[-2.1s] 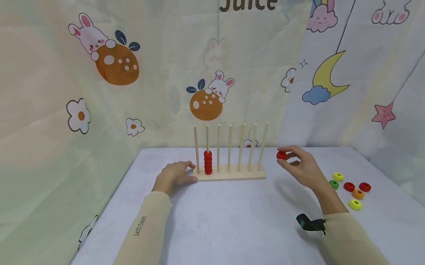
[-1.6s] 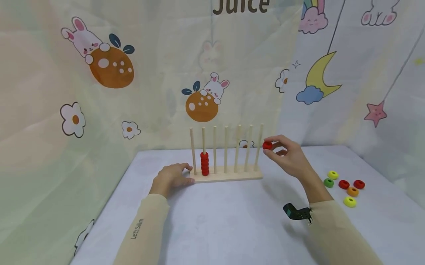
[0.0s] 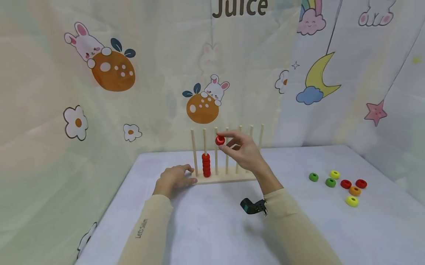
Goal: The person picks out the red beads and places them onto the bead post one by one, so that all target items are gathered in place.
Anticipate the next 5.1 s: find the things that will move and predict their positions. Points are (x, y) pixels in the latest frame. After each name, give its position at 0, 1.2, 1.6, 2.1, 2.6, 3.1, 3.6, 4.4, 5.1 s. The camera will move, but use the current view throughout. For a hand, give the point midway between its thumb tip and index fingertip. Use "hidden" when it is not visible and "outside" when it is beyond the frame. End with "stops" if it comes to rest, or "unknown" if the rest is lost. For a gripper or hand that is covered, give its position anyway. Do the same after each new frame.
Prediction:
red wooden bead: (220, 140) (206, 128) (204, 140) (205, 152) stops
right hand: (220, 141) (204, 128) (204, 129) (202, 130) (214, 137) (237, 141) (252, 149) (284, 159) (310, 162)

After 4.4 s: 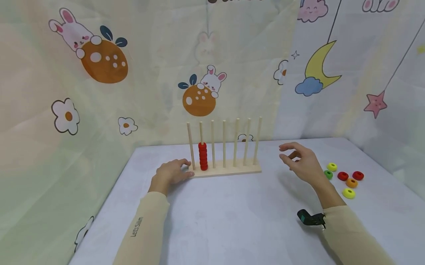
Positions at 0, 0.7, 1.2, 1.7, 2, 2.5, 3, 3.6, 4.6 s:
red wooden bead: (343, 176) (343, 176) (343, 176) (343, 176) (343, 176) (344, 176) (343, 176) (340, 177) (331, 162)
right hand: (282, 153) (308, 156) (324, 164) (336, 171) (340, 174) (342, 176) (342, 177) (341, 180) (326, 164)

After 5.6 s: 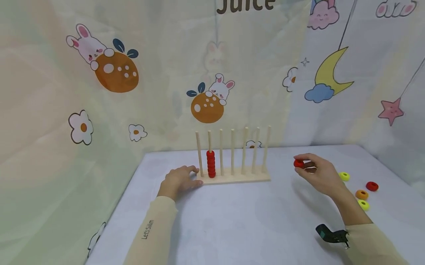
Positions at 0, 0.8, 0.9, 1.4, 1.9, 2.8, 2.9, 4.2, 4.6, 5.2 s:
red wooden bead: (299, 163) (276, 157) (274, 154) (265, 155) (257, 152) (236, 146) (234, 146) (214, 129) (210, 130) (210, 149)
right hand: (298, 165) (274, 157) (272, 157) (266, 156) (257, 155) (237, 148) (235, 148) (215, 131) (209, 131) (211, 134)

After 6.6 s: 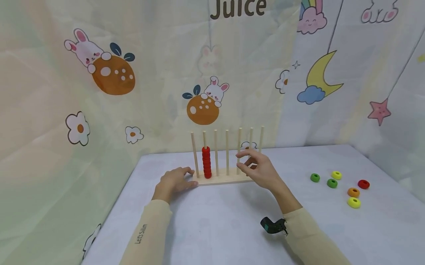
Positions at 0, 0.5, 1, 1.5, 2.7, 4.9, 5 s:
right hand: (238, 162) (252, 164) (266, 163) (285, 164) (327, 166) unknown

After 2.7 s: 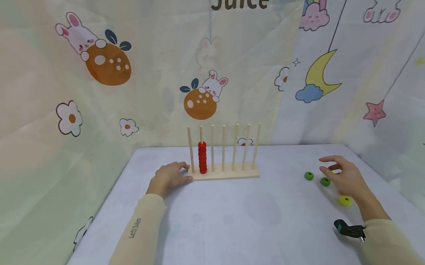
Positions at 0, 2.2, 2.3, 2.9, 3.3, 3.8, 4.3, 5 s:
red wooden bead: hidden hidden (352, 183) (345, 177) (331, 168) (315, 165) (297, 164) (277, 158)

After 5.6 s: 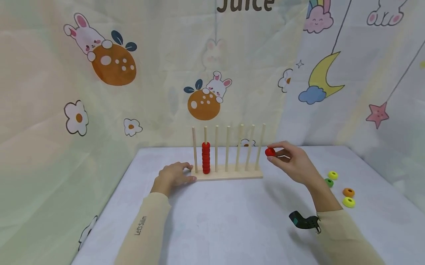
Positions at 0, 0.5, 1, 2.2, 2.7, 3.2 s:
red wooden bead: (270, 152) (260, 146) (249, 140) (210, 129) (206, 126) (206, 140)
right hand: (270, 154) (261, 149) (250, 141) (212, 131) (205, 127) (209, 133)

